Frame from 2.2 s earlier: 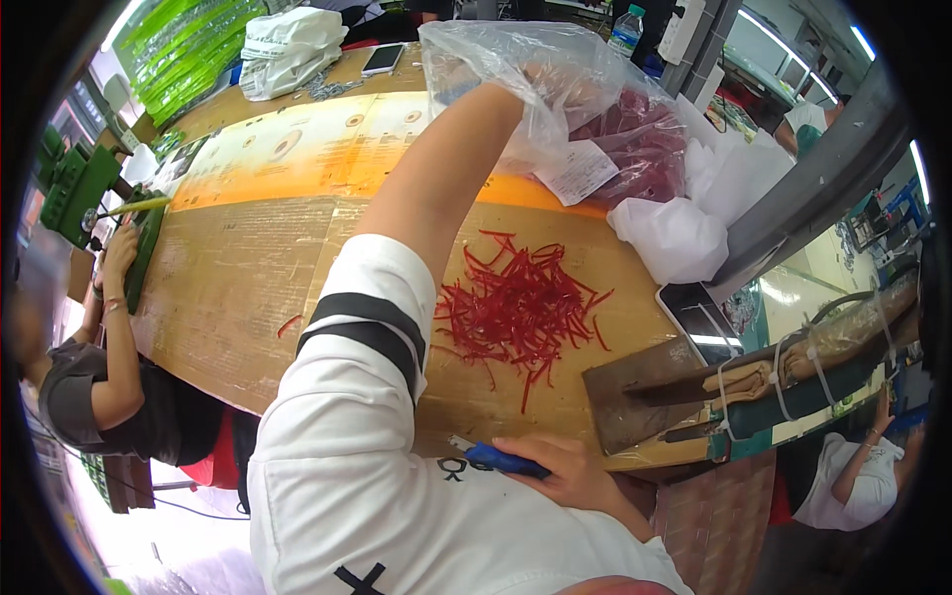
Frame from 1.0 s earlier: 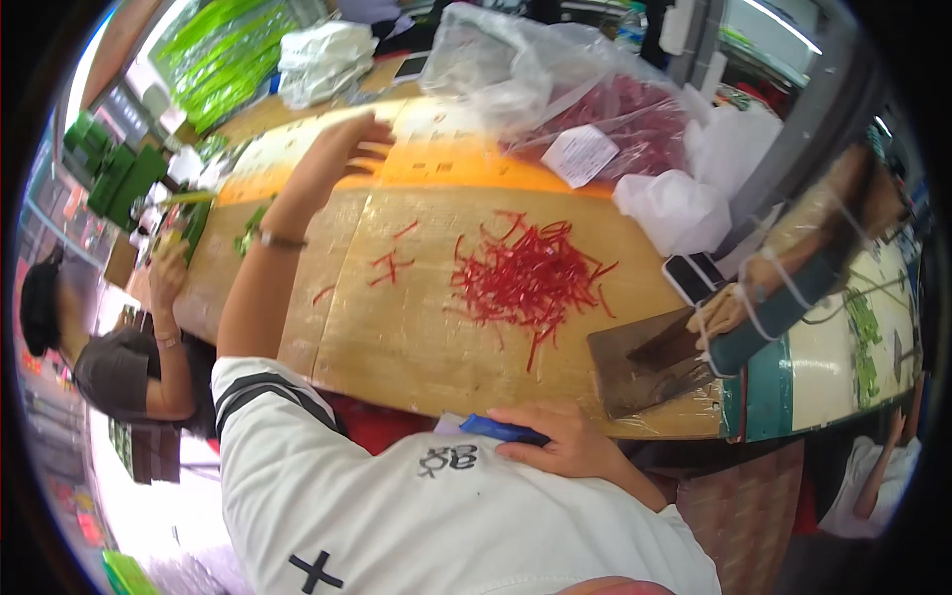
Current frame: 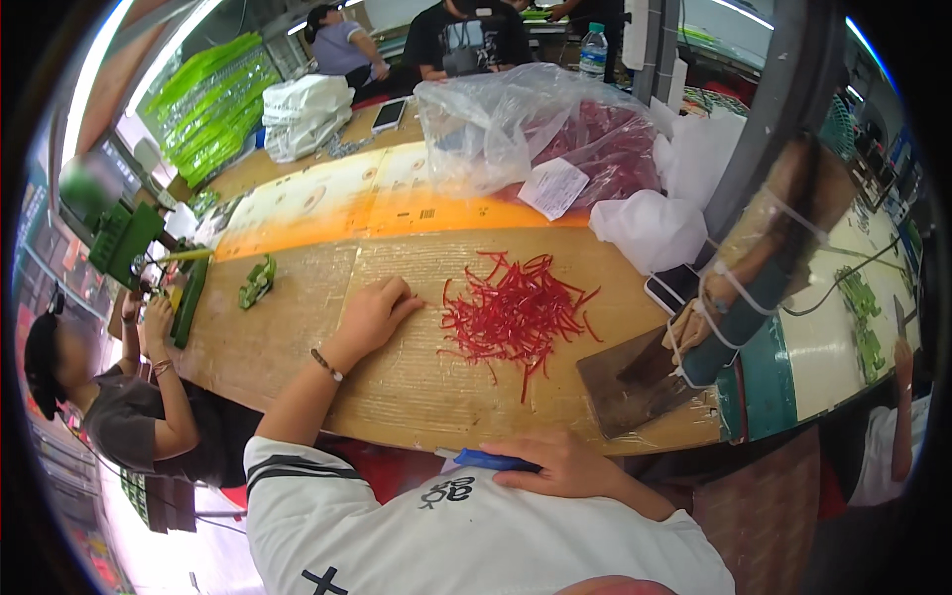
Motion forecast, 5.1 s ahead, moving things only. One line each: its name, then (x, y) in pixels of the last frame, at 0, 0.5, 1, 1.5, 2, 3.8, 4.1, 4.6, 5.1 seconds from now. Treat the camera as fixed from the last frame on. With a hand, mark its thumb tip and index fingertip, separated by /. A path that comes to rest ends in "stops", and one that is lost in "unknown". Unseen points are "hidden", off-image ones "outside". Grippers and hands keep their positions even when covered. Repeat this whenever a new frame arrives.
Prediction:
blue utility knife: (491, 461) (492, 456) (498, 460) (506, 453) (505, 452) (501, 441) (594, 467) (778, 443) (764, 381)
small bunch of red strips: (398, 301) (406, 293) (415, 285) hidden hidden hidden hidden hidden hidden
left hand: (417, 302)/(404, 297) (417, 297)/(404, 290) (413, 285)/(409, 280) (489, 132)/(480, 137) (471, 131)/(464, 129) (185, 419)/(207, 350) (311, 338)/(335, 299) (320, 340)/(339, 310) (212, 433)/(210, 408)
right hand: (500, 482)/(482, 444) (500, 478)/(483, 440) (504, 478)/(491, 445) (512, 469)/(498, 436) (510, 467)/(495, 432) (513, 459)/(500, 426) (594, 486)/(590, 448) (767, 466)/(784, 428) (762, 388)/(774, 369)

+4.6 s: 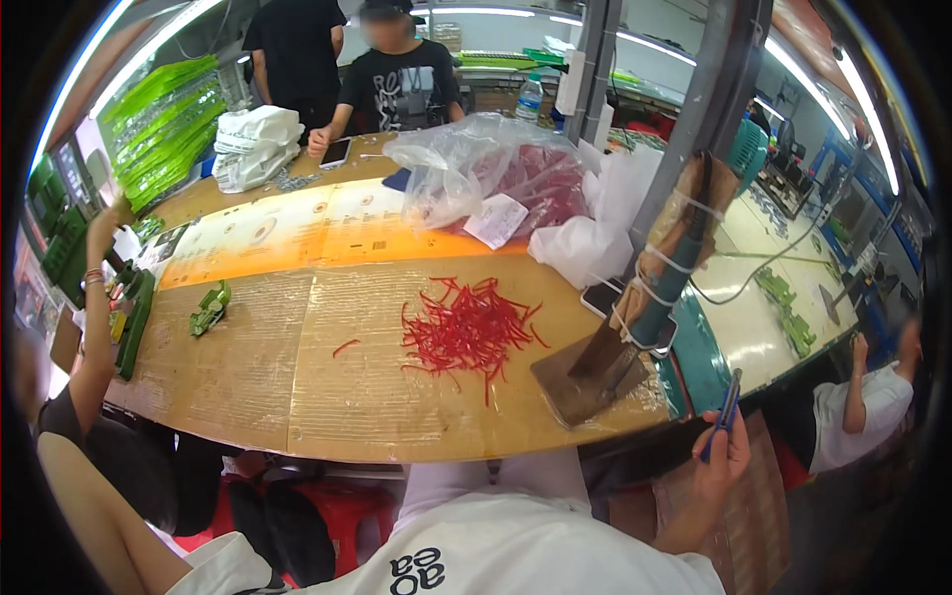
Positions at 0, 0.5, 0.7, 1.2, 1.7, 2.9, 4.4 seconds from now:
blue utility knife: (726, 412) (701, 371) (682, 351) (681, 360) (701, 376) (670, 457) (440, 435)
thin red plastic strip: hidden hidden hidden hidden (348, 215) (385, 404) (398, 415)
left hand: (328, 333)/(345, 306) (229, 416)/(239, 380) (151, 434)/(132, 406) (274, 210)/(321, 214) (305, 220)/(331, 224) (380, 412)/(368, 392) (397, 431)/(378, 425)
right hand: (722, 431)/(728, 400) (700, 377)/(709, 359) (684, 364)/(690, 346) (685, 371)/(693, 351) (696, 376)/(704, 358) (647, 481)/(646, 458) (451, 457)/(439, 425)

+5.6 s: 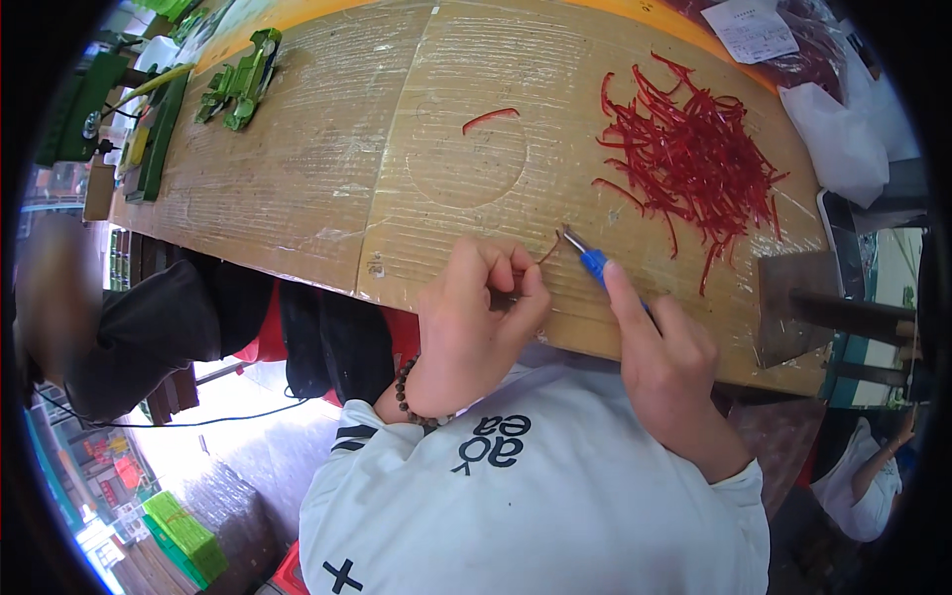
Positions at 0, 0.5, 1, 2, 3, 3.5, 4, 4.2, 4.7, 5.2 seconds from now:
blue utility knife: (598, 268) (658, 357) (607, 360) (847, 317) (854, 360) stops
pile of red plastic strips: (692, 156) (692, 156) (692, 156) (728, 152) (712, 144) stops
curved red plastic strip: (489, 116) (489, 116) (535, 95) hidden hidden hidden hidden hidden hidden hidden
thin red plastic strip: (549, 250) (625, 183) hidden hidden hidden hidden hidden hidden hidden hidden
thin red plastic strip: hidden hidden hidden hidden hidden (699, 237) (764, 369) (769, 398) hidden hidden
green toy car shell: (253, 77) (253, 77) (253, 77) (253, 77) (292, 53) (604, 280) (693, 382) (703, 400) (701, 426) (681, 493)
left hand: (534, 274)/(502, 274) (601, 196)/(608, 170) (579, 156)/(501, 78) (741, 167)/(702, 68) (303, 73)/(244, 61) (558, 314)/(522, 197) (653, 429)/(653, 312) (668, 443)/(672, 335) (645, 463)/(644, 341) (653, 454)/(653, 444)
right hand: (633, 320)/(612, 271) (645, 376)/(675, 321) (620, 388)/(642, 340) (847, 333)/(859, 326) (688, 248)/(700, 217) (711, 270)/(717, 253) (766, 362)/(788, 354) (766, 391)/(792, 381) (715, 436)/(753, 425) (722, 526)/(748, 535)

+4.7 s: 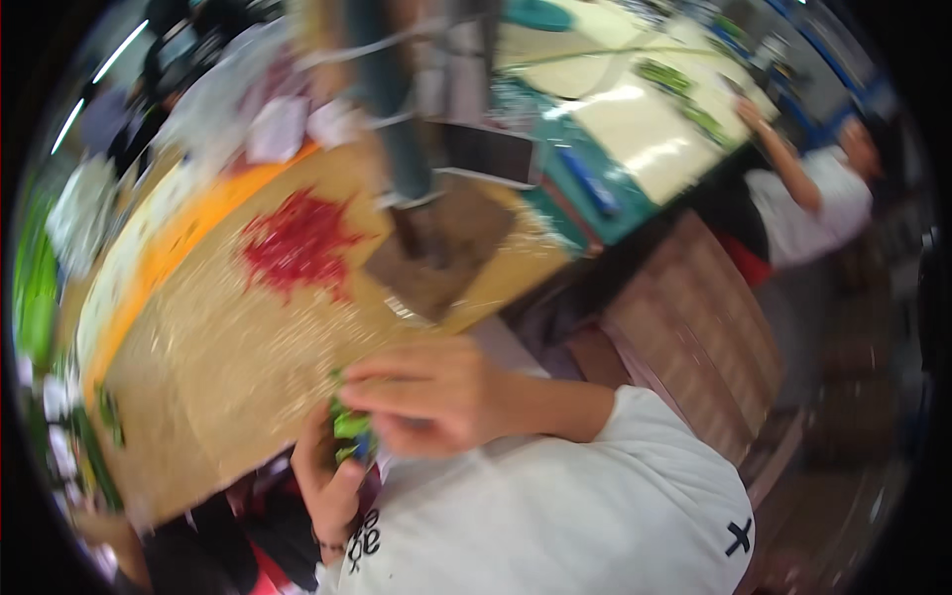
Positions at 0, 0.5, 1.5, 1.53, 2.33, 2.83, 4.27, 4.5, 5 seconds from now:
thin red plastic strip: hidden hidden (496, 465) (499, 463) (465, 458) (487, 441) hidden hidden hidden
green toy car shell: (350, 421) (419, 471) (445, 480) (447, 480) (449, 472) (451, 472) (448, 477) (439, 427) (490, 402)
left hand: (356, 468)/(333, 396) (354, 459)/(429, 445) (376, 434)/(475, 450) (376, 432)/(474, 448) (355, 431)/(436, 444) (404, 438)/(471, 462) (423, 465)/(477, 461) (458, 456)/(431, 397) (507, 469)/(454, 368)
right hand: (380, 416)/(359, 393) (491, 467)/(482, 463) (499, 472)/(481, 465) (499, 471)/(481, 465) (489, 478)/(477, 463) (516, 467)/(501, 451) (511, 461)/(496, 453) (482, 466)/(479, 395) (523, 381)/(509, 321)

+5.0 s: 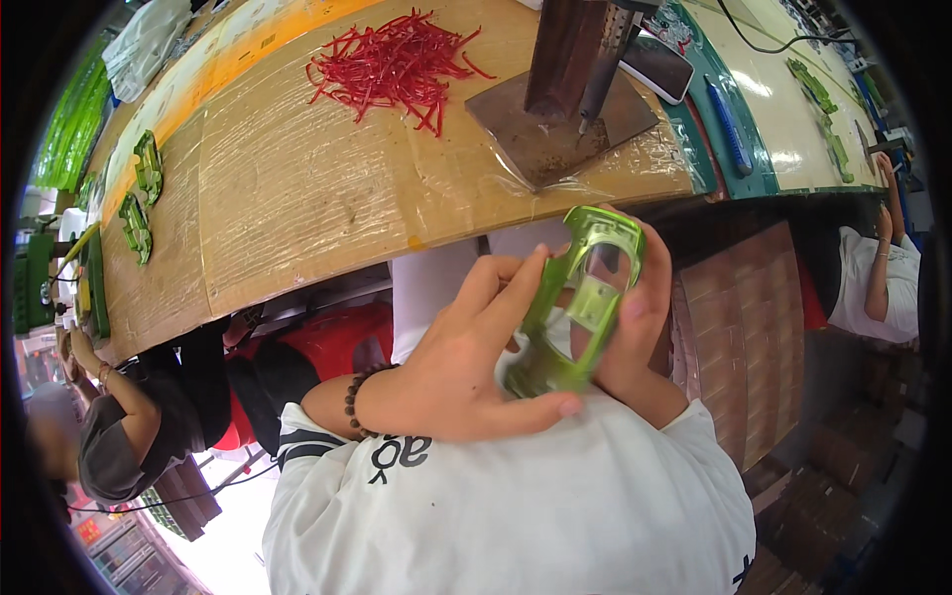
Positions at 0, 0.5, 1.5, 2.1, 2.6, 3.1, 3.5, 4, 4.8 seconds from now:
green toy car shell: (577, 302) (632, 196) (664, 171) (663, 175) (669, 178) (668, 178) (669, 182) (701, 244) (805, 115)
left hand: (558, 393)/(544, 246) (534, 251)/(519, 158) (546, 268)/(558, 160) (562, 249)/(557, 142) (566, 252)/(569, 135) (569, 248)/(567, 128) unknown
right hand: (621, 293)/(621, 220) (616, 167)/(553, 163) (636, 141)/(568, 141) (643, 139)/(587, 136) (658, 130)/(593, 128) (652, 129)/(586, 127) (660, 128)/(595, 125) (725, 173)/(675, 163) (843, 135)/(839, 131)

